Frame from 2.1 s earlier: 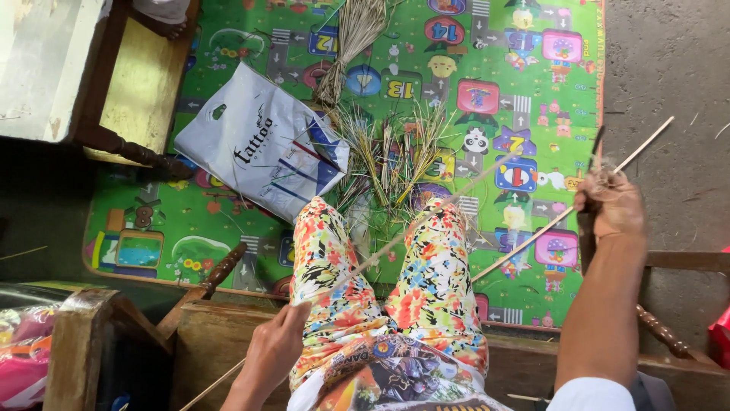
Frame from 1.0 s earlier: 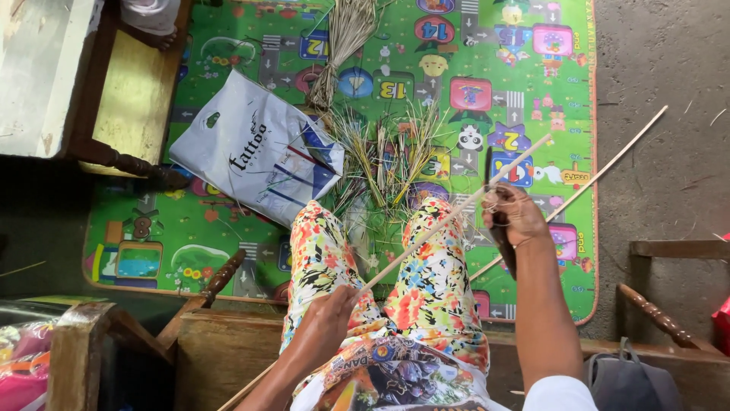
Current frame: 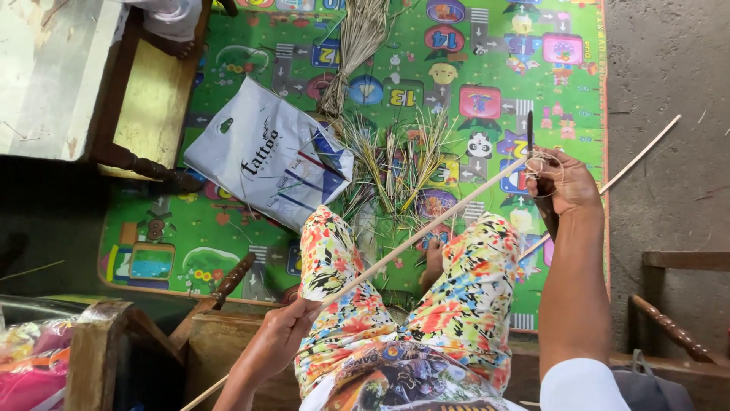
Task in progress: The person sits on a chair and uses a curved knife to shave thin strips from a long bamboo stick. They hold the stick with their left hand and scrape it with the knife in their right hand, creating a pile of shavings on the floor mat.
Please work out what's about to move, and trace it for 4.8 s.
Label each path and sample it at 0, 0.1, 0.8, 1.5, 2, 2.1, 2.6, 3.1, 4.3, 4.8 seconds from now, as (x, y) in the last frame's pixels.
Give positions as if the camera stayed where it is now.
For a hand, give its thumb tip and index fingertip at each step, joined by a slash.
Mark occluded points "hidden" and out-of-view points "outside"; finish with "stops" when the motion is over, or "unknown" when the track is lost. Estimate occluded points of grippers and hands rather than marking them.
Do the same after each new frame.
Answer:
long bamboo stick: (359, 280) (353, 278) (311, 278) (310, 272) (321, 262) (321, 263) (321, 261) (321, 262) (315, 265) (315, 266)
curved dark knife: (537, 177) (535, 183) (455, 237) (455, 250) (452, 251) (452, 249) (446, 249) (452, 249) stops
left hand: (312, 315)/(322, 313) (300, 313)/(309, 313) (346, 241)/(348, 234) (349, 231)/(346, 228) stops
right hand: (530, 162)/(533, 149) (534, 164)/(535, 153) (441, 233)/(437, 220) (447, 223)/(435, 208) (451, 214)/(436, 205) (452, 214)/(437, 203) (451, 213)/(433, 200) (452, 212)/(436, 202) stops

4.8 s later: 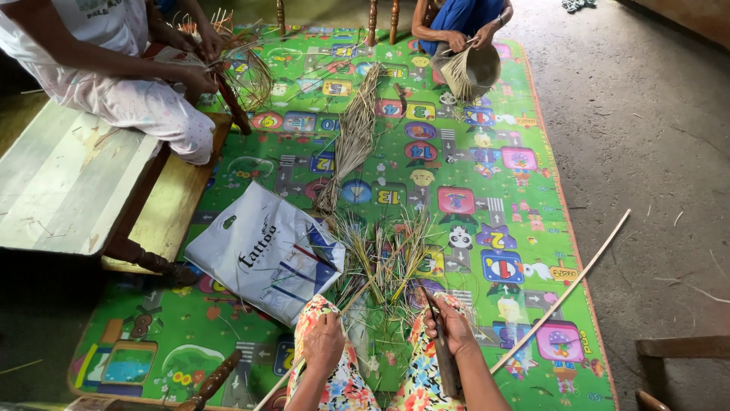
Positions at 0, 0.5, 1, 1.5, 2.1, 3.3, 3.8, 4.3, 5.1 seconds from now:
long bamboo stick: (306, 358) (305, 359) (304, 359) (497, 128) (240, 163) (470, 287) (501, 242) (511, 239) (474, 276)
curved dark knife: (441, 339) (441, 339) (442, 339) (432, 350) (457, 328) (448, 308) (441, 329) (417, 337) (448, 310)
left hand: (339, 319)/(336, 320) (339, 320)/(337, 320) (338, 320)/(336, 320) (407, 224)/(405, 237) (315, 209)/(313, 207) (359, 350)/(361, 352) (374, 356)/(376, 369) (395, 340)/(397, 344) (343, 371)/(348, 367)
right hand: (437, 297)/(424, 295) (437, 297)/(424, 292) (438, 301)/(427, 293) (430, 326)/(426, 325) (454, 314)/(451, 316) (444, 304)/(440, 306) (432, 323)/(426, 317) (410, 336)/(407, 328) (442, 311)/(439, 302)

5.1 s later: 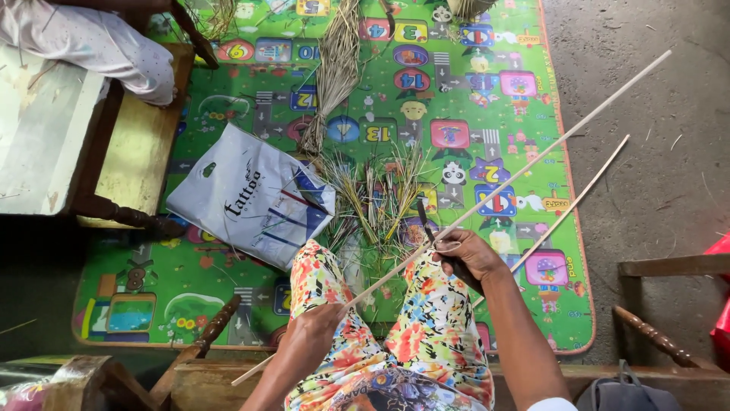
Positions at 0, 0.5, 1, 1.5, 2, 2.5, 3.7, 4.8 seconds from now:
long bamboo stick: (470, 213) (446, 224) (433, 229) (422, 249) (415, 256) (399, 256) (376, 274) (354, 296)
curved dark knife: (443, 249) (458, 238) (402, 271) (449, 246) (471, 236) (417, 265) (446, 236) (501, 226)
left hand: (338, 315)/(344, 311) (341, 306)/(343, 317) (362, 289)/(369, 284) (334, 319)/(336, 313) (298, 342)/(300, 337) (379, 284)/(380, 285) (352, 294)/(356, 295) (307, 329)/(306, 328)
right hand: (436, 250)/(434, 242) (449, 231)/(449, 227) (396, 272)/(395, 268) (443, 242)/(447, 241) (465, 230)/(466, 229) (406, 253)/(409, 252) (435, 228)/(434, 228) (496, 212)/(494, 210)

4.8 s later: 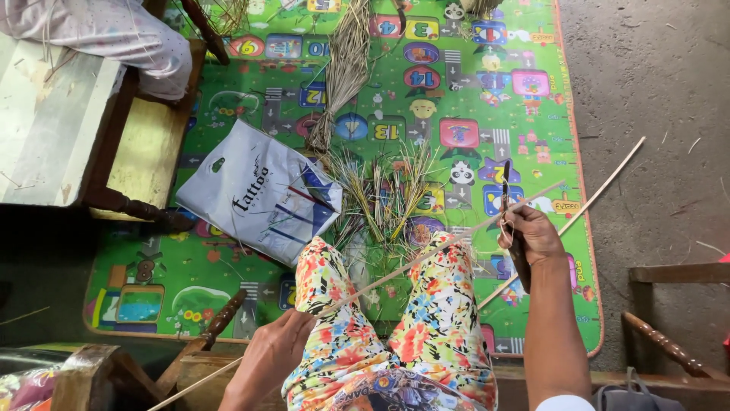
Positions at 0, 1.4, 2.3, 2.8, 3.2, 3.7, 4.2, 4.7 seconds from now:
long bamboo stick: (359, 295) (337, 304) (332, 268) (347, 280) (326, 293) (275, 306) (337, 280) (335, 286)
curved dark knife: (510, 228) (486, 231) (420, 242) (417, 247) (469, 234) (534, 231) (397, 258) (445, 239)
left hand: (312, 326)/(310, 325) (319, 322)/(322, 314) (342, 268)/(346, 267) (361, 273)/(368, 282) (327, 292)/(337, 301) (275, 308)/(280, 319) (375, 256)/(377, 264) (350, 282)/(349, 297)
right hand: (505, 214)/(503, 212) (482, 226)/(485, 220) (415, 248)/(411, 222) (415, 251)/(418, 238) (463, 237)/(468, 224) (531, 215)/(528, 212) (393, 258)/(393, 252) (441, 233)/(442, 233)

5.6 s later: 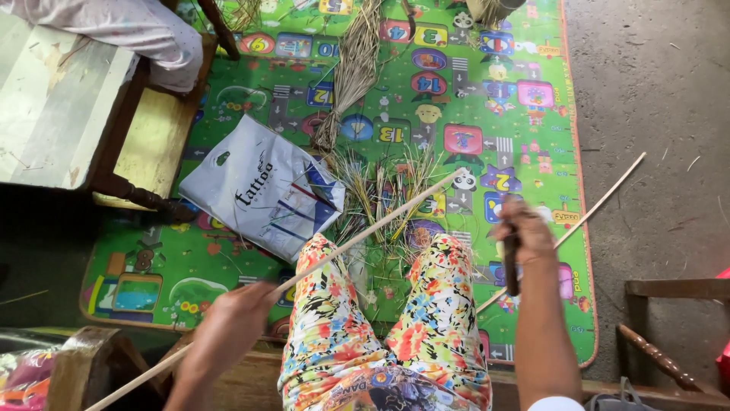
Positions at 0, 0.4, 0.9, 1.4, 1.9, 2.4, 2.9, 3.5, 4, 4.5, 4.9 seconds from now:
long bamboo stick: (279, 290) (338, 280) (338, 286) (318, 303) (287, 294) (326, 289) (328, 293) (288, 322) (292, 299) (368, 291) (433, 269)
curved dark knife: (510, 240) (393, 262) (412, 250) (460, 231) (494, 236) (403, 260) (439, 241) (491, 227) (437, 255) (412, 267) (457, 263)
left hand: (273, 294)/(280, 301) (363, 270)/(362, 271) (348, 287)/(343, 288) (300, 323)/(302, 316) (262, 318)/(276, 305) (341, 282)/(352, 275) (318, 302)/(326, 296) (265, 339)/(282, 324) (309, 287)/(320, 263) (397, 279)/(404, 278) (446, 266)/(453, 267)
right hand: (502, 209)/(510, 212) (386, 260)/(387, 256) (407, 250)/(413, 248) (455, 221)/(455, 223) (485, 206)/(498, 209) (403, 237)/(400, 241) (445, 221)/(443, 225) (487, 215)/(491, 215) (418, 248)/(414, 223) (423, 273)/(412, 259) (461, 271)/(458, 255)

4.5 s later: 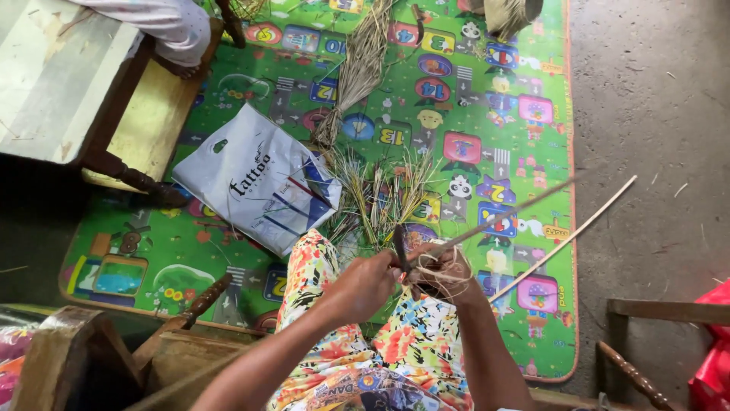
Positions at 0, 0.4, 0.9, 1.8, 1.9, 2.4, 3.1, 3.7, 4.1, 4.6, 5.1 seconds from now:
long bamboo stick: (365, 288) (432, 271) (462, 280) (381, 284) (359, 290) (328, 288) (374, 249) (371, 258) (338, 273) (294, 259) (354, 254)
curved dark knife: (409, 267) (456, 267) (497, 276) (549, 243) (568, 235) (590, 230) (449, 234) (464, 231) (509, 229) (542, 246) (423, 237)
left hand: (395, 278)/(402, 278) (446, 269)/(453, 270) (485, 278)/(489, 285) (348, 292)/(343, 306) (324, 299)/(323, 312) (242, 316)/(248, 324) (373, 251)/(377, 260) (365, 260)/(373, 266) (328, 281)/(340, 290) (299, 264)/(295, 280) (380, 256)/(386, 258)
right hand: (420, 275)/(410, 260) (458, 275)/(457, 259) (508, 279)/(500, 269) (609, 231)/(556, 235) (601, 239)/(578, 223) (636, 230)/(630, 215) (458, 232)/(441, 213) (482, 235)/(465, 219) (529, 214)/(510, 214) (537, 212)/(551, 205) (423, 241)/(419, 225)

